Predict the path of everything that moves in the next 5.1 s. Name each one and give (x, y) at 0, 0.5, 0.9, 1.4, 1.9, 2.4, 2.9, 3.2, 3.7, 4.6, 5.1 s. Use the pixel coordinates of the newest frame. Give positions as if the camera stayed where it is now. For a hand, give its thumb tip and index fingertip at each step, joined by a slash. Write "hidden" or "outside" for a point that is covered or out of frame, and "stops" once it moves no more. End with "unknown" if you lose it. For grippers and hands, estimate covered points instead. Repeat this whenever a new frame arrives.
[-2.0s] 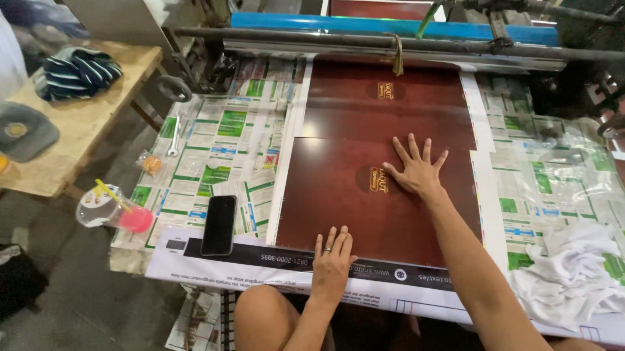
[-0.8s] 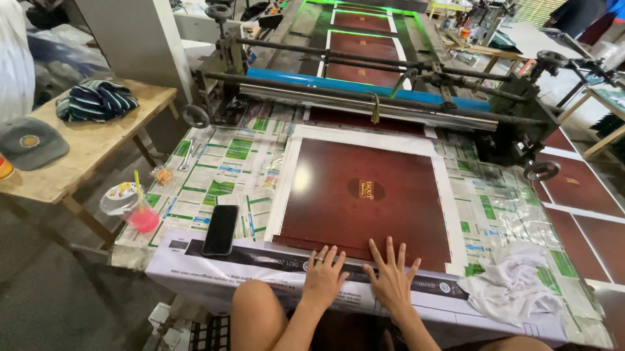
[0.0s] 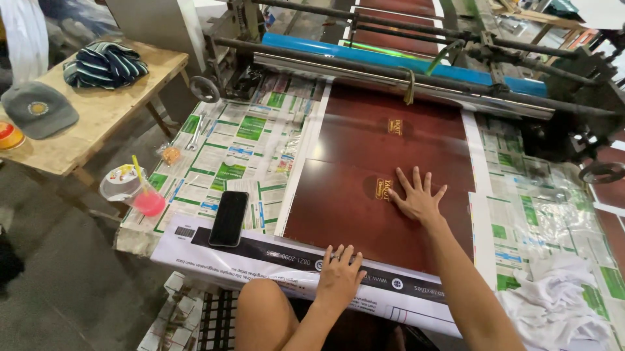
maroon printed sheet with gold logo: (394, 127) (387, 117) (382, 54) (382, 54) (382, 54) (382, 54) (382, 54) (382, 54) (382, 54) hidden hidden
maroon printed sheet with gold logo: (383, 189) (383, 189) (386, 199) (376, 208) (386, 188) (389, 149) (376, 119) (463, 45) stops
maroon printed sheet with gold logo: hidden hidden hidden hidden hidden (353, 223) (353, 223) (353, 223) (342, 232) (411, 163) (416, 135)
left hand: (364, 272)/(359, 253) (355, 274)/(352, 255) (355, 265)/(355, 244) (347, 256)/(350, 247) (351, 264)/(349, 246) (353, 260)/(348, 246) (344, 256)/(343, 237) (347, 257)/(347, 239) (353, 257)/(358, 242) (356, 262)/(356, 243) (363, 263)/(359, 233)
right hand: (388, 191)/(398, 169) (381, 178)/(393, 156) (379, 273)/(390, 242) (399, 265)/(389, 241) (384, 271)/(393, 244) (386, 227)/(396, 202) (383, 181)/(391, 158) (380, 231)/(388, 204) (410, 245)/(396, 233) (385, 237)/(399, 212) (391, 204)/(405, 182)

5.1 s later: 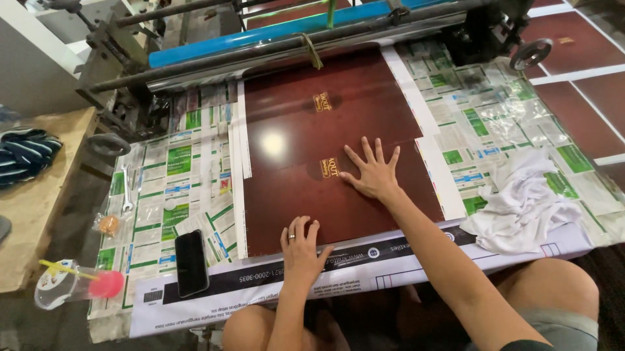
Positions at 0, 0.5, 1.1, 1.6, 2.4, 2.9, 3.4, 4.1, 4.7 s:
maroon printed sheet with gold logo: (321, 101) (316, 82) (280, 11) (280, 11) (280, 11) hidden hidden hidden hidden
maroon printed sheet with gold logo: (329, 168) (329, 168) (327, 170) (324, 156) (315, 113) (309, 90) (280, 7) stops
maroon printed sheet with gold logo: hidden hidden hidden (329, 169) (329, 169) (329, 169) (329, 169) (325, 152) (320, 126)
left hand: (332, 248)/(317, 221) (330, 247)/(316, 218) (330, 244)/(318, 220) (330, 257)/(320, 235) stops
right hand: (342, 175)/(347, 146) (334, 150)/(340, 122) (370, 241)/(356, 215) (363, 229)/(357, 206) (344, 182)/(349, 152) (335, 154)/(341, 125) (345, 218)/(348, 186) (375, 208)/(359, 191) (345, 207)/(348, 174)

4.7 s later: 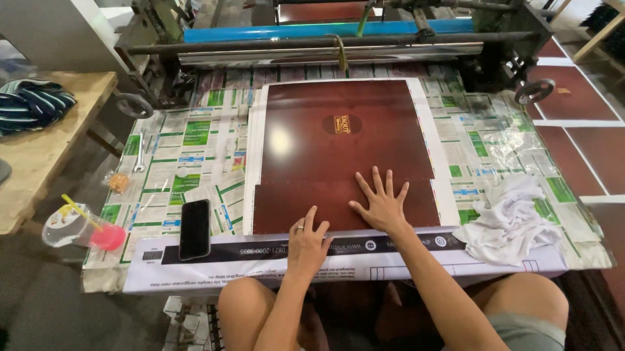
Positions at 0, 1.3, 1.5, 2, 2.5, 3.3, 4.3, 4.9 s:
maroon printed sheet with gold logo: (342, 124) (344, 73) (344, 73) (344, 73) (344, 73) hidden hidden hidden
maroon printed sheet with gold logo: (337, 203) (337, 203) (342, 164) (342, 157) (340, 140) (335, 83) outside outside
maroon printed sheet with gold logo: hidden hidden hidden (334, 219) (334, 219) (334, 219) (343, 160) (334, 141)
right hand: (350, 204)/(359, 174) (341, 204)/(349, 174) (354, 238)/(359, 207) (372, 215)/(364, 199) (351, 211)/(359, 184) (346, 150)/(354, 127) (362, 210)/(356, 194) (359, 219)/(369, 193)

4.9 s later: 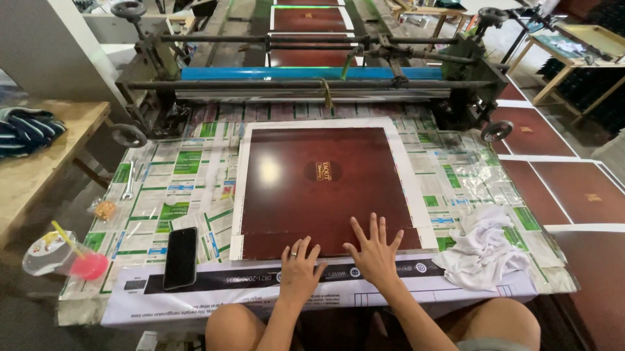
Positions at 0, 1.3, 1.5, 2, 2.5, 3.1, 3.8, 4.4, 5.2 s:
maroon printed sheet with gold logo: (323, 171) (323, 107) (312, 41) stops
maroon printed sheet with gold logo: (327, 244) (327, 244) (327, 244) (331, 185) (332, 171) (331, 138) (336, 167) stops
white cloth rag: (480, 251) (480, 251) (480, 251) (480, 251) (480, 251) (480, 251) (490, 246) (317, 180) (487, 234)
left hand: (326, 263)/(316, 246) (320, 257)/(316, 235) (324, 251)/(321, 233) (323, 270)/(319, 251) (322, 270)/(316, 249) (324, 261)/(314, 246) (328, 251)/(309, 223) stops
right hand: (347, 244)/(356, 219) (328, 184)/(340, 161) (337, 249)/(346, 219) (369, 218)/(358, 205) (341, 249)/(347, 221) (336, 206)/(343, 182) (450, 235)/(485, 217) (294, 182)/(308, 165) (467, 230)/(484, 223)

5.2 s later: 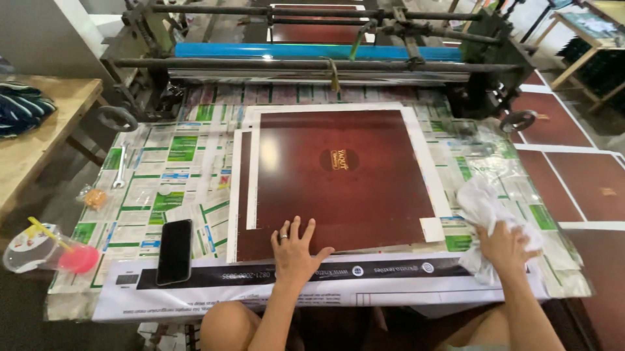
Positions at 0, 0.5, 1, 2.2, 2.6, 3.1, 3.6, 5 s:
maroon printed sheet with gold logo: (339, 159) (342, 182) (343, 196) (326, 122) (320, 104) (311, 34) stops
maroon printed sheet with gold logo: (337, 237) (337, 237) (337, 237) (337, 237) (337, 237) (322, 178) (331, 184) (335, 187)
white cloth rag: (496, 229) (514, 254) (514, 254) (514, 254) (514, 254) (514, 254) (492, 196) (330, 187)
left hand: (333, 251)/(312, 221) (321, 260)/(315, 241) (319, 252)/(315, 244) (322, 264)/(322, 241) (323, 263)/(324, 238) (320, 256)/(323, 232) (312, 252)/(301, 218) (303, 267)/(290, 228)
right hand: (476, 224)/(494, 217) (360, 247)/(365, 218) (372, 246)/(360, 226) (326, 187)/(332, 162) (323, 167)/(329, 145) (424, 195)/(454, 173) (451, 194)/(496, 180) (317, 209)/(316, 186)

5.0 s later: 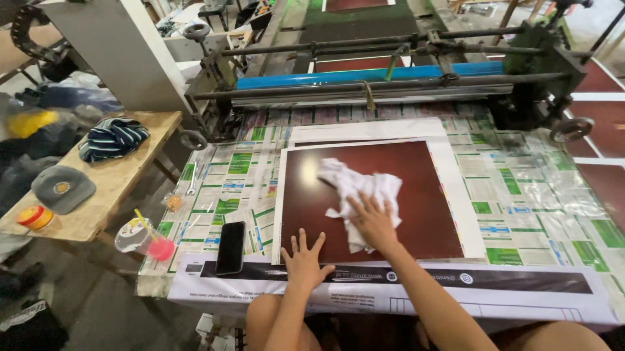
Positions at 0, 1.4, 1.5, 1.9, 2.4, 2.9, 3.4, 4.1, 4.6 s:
maroon printed sheet with gold logo: (366, 198) (372, 195) (374, 194) (366, 168) (360, 143) (354, 129) (351, 114) (351, 114) hidden
maroon printed sheet with gold logo: hidden hidden hidden (356, 190) (356, 190) (356, 190) (356, 190) (356, 180) (357, 161)
white cloth rag: (361, 198) (555, 264) stops
left hand: (333, 270)/(322, 233) (337, 266)/(334, 258) (338, 269)/(333, 258) (343, 264)/(341, 246) (345, 262)/(344, 245) (336, 252)/(343, 243) (342, 252)/(343, 238) (359, 276)/(351, 249) (355, 272)/(351, 250)
right hand: (348, 218)/(349, 196) (389, 263)/(390, 238) (378, 270)/(383, 244) (365, 238)/(372, 213) (358, 209)/(365, 185) (356, 190)/(362, 168) (366, 234)/(368, 207) (395, 248)/(387, 229) (368, 236)/(374, 210)

